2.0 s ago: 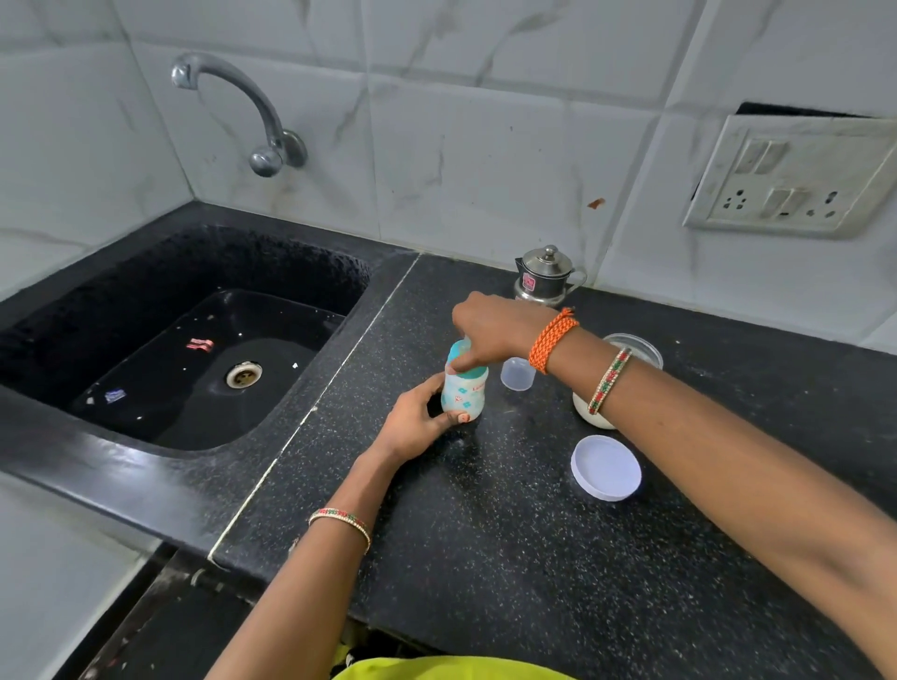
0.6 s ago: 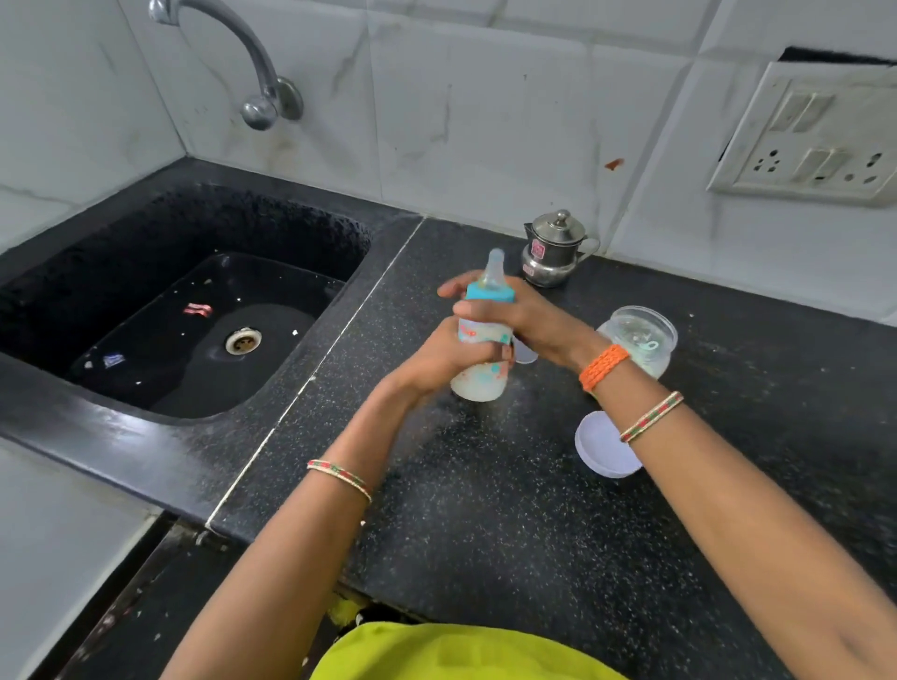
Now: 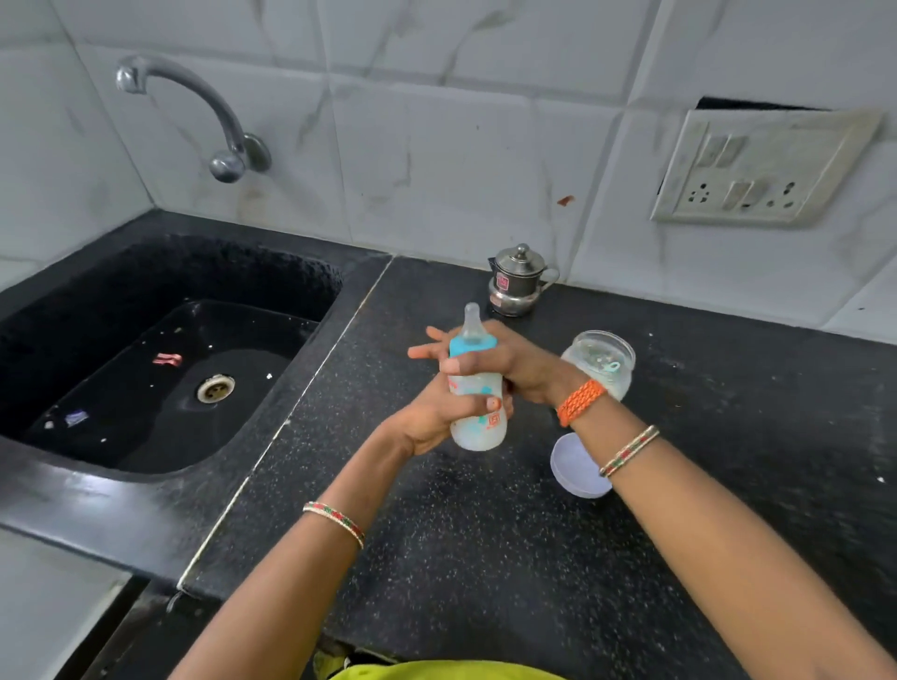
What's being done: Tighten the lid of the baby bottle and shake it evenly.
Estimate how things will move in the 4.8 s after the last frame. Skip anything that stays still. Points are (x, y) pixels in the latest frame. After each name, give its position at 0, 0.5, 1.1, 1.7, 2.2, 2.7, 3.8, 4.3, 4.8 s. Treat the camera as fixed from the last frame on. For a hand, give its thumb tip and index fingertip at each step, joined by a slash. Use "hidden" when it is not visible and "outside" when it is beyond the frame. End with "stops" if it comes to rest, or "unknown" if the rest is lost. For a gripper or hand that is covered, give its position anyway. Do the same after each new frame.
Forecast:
baby bottle with teal collar: (476, 393) (443, 388) (435, 391) (440, 388) (439, 396) (469, 366) (490, 301) (613, 256) (566, 255)
clear bottle cap: (493, 377) (493, 377) (439, 344) (436, 353) (438, 354) (503, 322) (532, 258) (690, 265) (630, 220)
right hand: (439, 381)/(422, 376) (481, 322)/(479, 323) (427, 350)/(440, 323) (420, 369)/(436, 338) (421, 402)/(443, 341) (474, 351)/(516, 304) (495, 283)/(532, 250) (580, 227)/(657, 248) (545, 226)/(604, 225)

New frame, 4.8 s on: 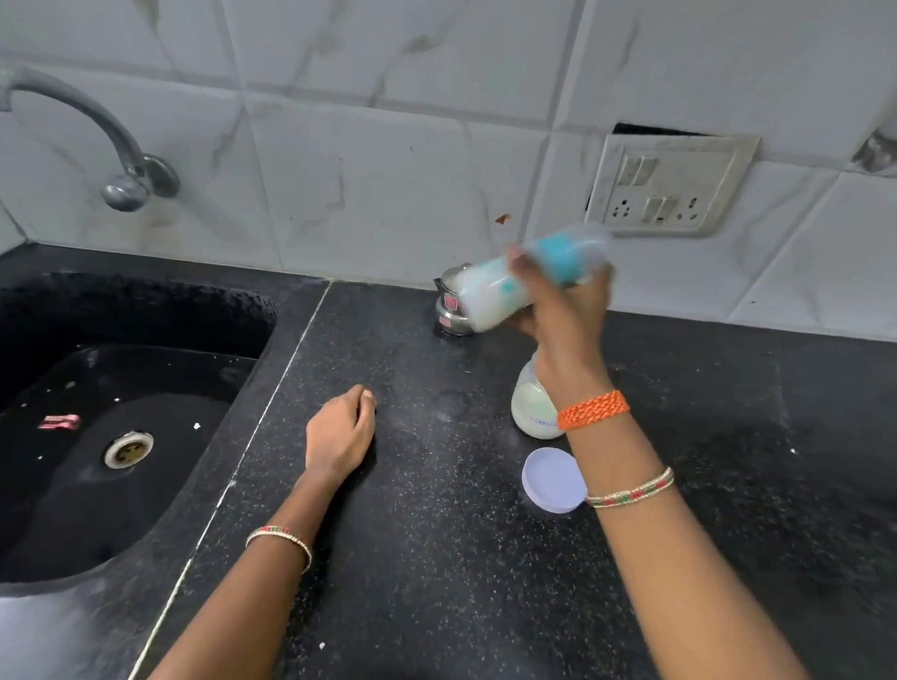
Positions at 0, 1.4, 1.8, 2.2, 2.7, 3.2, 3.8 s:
baby bottle with teal collar: (526, 280) (539, 298) (510, 270) (489, 277) (522, 297) (494, 286) (456, 315)
clear bottle cap: (589, 247) (609, 271) (584, 234) (570, 260) (593, 309) (569, 273) (501, 273)
right hand: (506, 254)/(558, 249) (535, 278)/(580, 267) (509, 250)/(538, 236) (496, 263)/(506, 249) (519, 280)/(524, 278) (488, 266)/(497, 265) (450, 304)/(466, 285)

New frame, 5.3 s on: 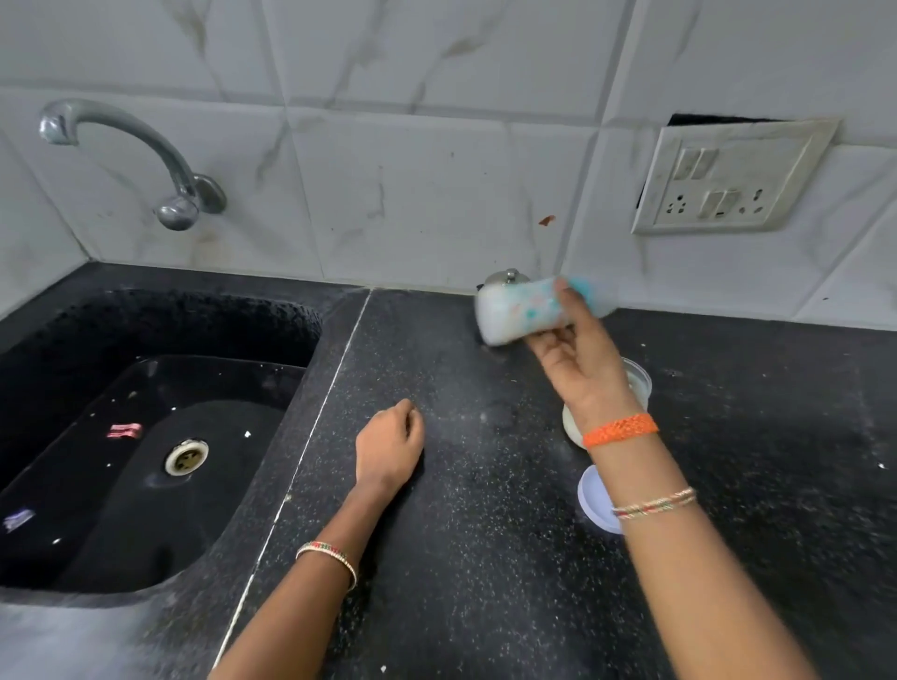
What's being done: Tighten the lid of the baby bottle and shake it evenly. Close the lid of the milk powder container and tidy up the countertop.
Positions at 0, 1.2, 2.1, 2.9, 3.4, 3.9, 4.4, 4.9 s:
baby bottle with teal collar: (537, 308) (469, 412) stops
clear bottle cap: (600, 297) (473, 376) stops
milk powder jar: (610, 401) (610, 401) (610, 401) (631, 405) (626, 413) (617, 416) (610, 419) (622, 467)
lavender jar lid: (600, 499) (600, 499) (667, 477) (629, 373) (614, 381) (639, 392) (616, 394) (628, 434)
left hand: (410, 412)/(406, 431) (411, 414)/(406, 433) (589, 487)/(576, 447) (638, 431)/(581, 369) (633, 437)/(583, 374) (629, 440)/(580, 384) (629, 442)/(579, 378) (628, 496)/(596, 411)
right hand: (540, 293)/(535, 291) (447, 413)/(467, 383) (627, 487)/(687, 434) (616, 414)/(583, 316) (610, 417)/(575, 361) (571, 366)/(621, 397) (615, 422)/(570, 370) (613, 468)/(598, 412)

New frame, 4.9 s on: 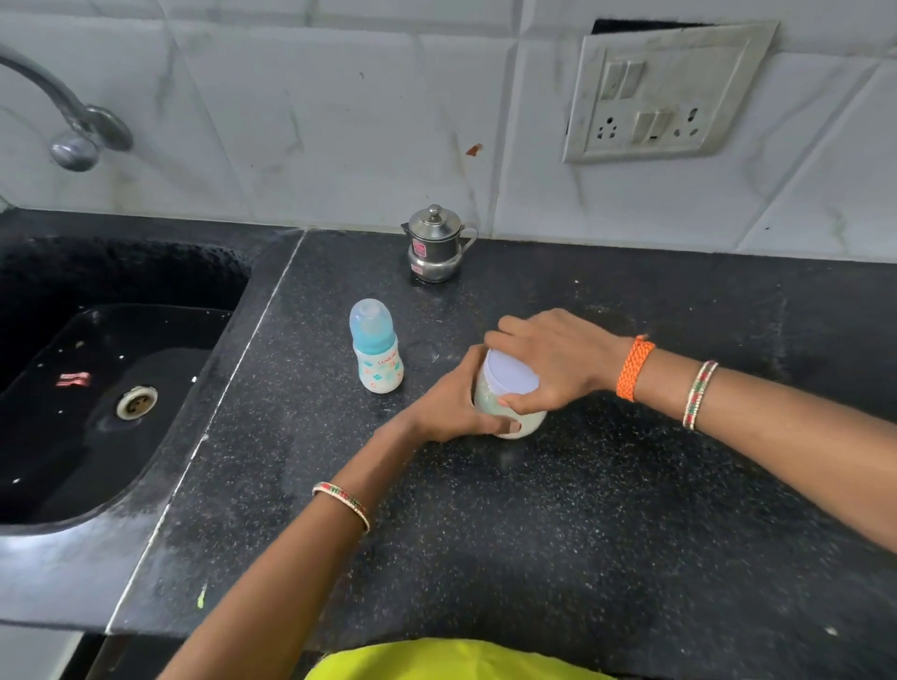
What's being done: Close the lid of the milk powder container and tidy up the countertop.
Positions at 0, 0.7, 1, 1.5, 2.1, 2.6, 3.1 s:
baby bottle with teal collar: (377, 355) (377, 355) (377, 355) (377, 355) (377, 355) (422, 322) (454, 329)
clear bottle cap: (370, 317) (370, 317) (370, 317) (370, 317) (370, 317) (418, 286) (457, 291)
milk powder jar: (509, 401) (497, 403) (519, 333) (507, 260) stops
lavender jar lid: (512, 370) (500, 366) (534, 291) (506, 226) stops
left hand: (516, 427)/(499, 348) (519, 435)/(492, 352) (445, 397)/(453, 353) (469, 291)/(462, 254) (342, 224)/(346, 200) (358, 354)/(366, 333) (422, 357)/(429, 321)
right hand: (498, 401)/(494, 350) (475, 387)/(509, 322) (508, 299)/(535, 288) (495, 247)/(497, 211) (436, 311)/(445, 273) (410, 336)/(435, 306) (438, 342)/(465, 313)

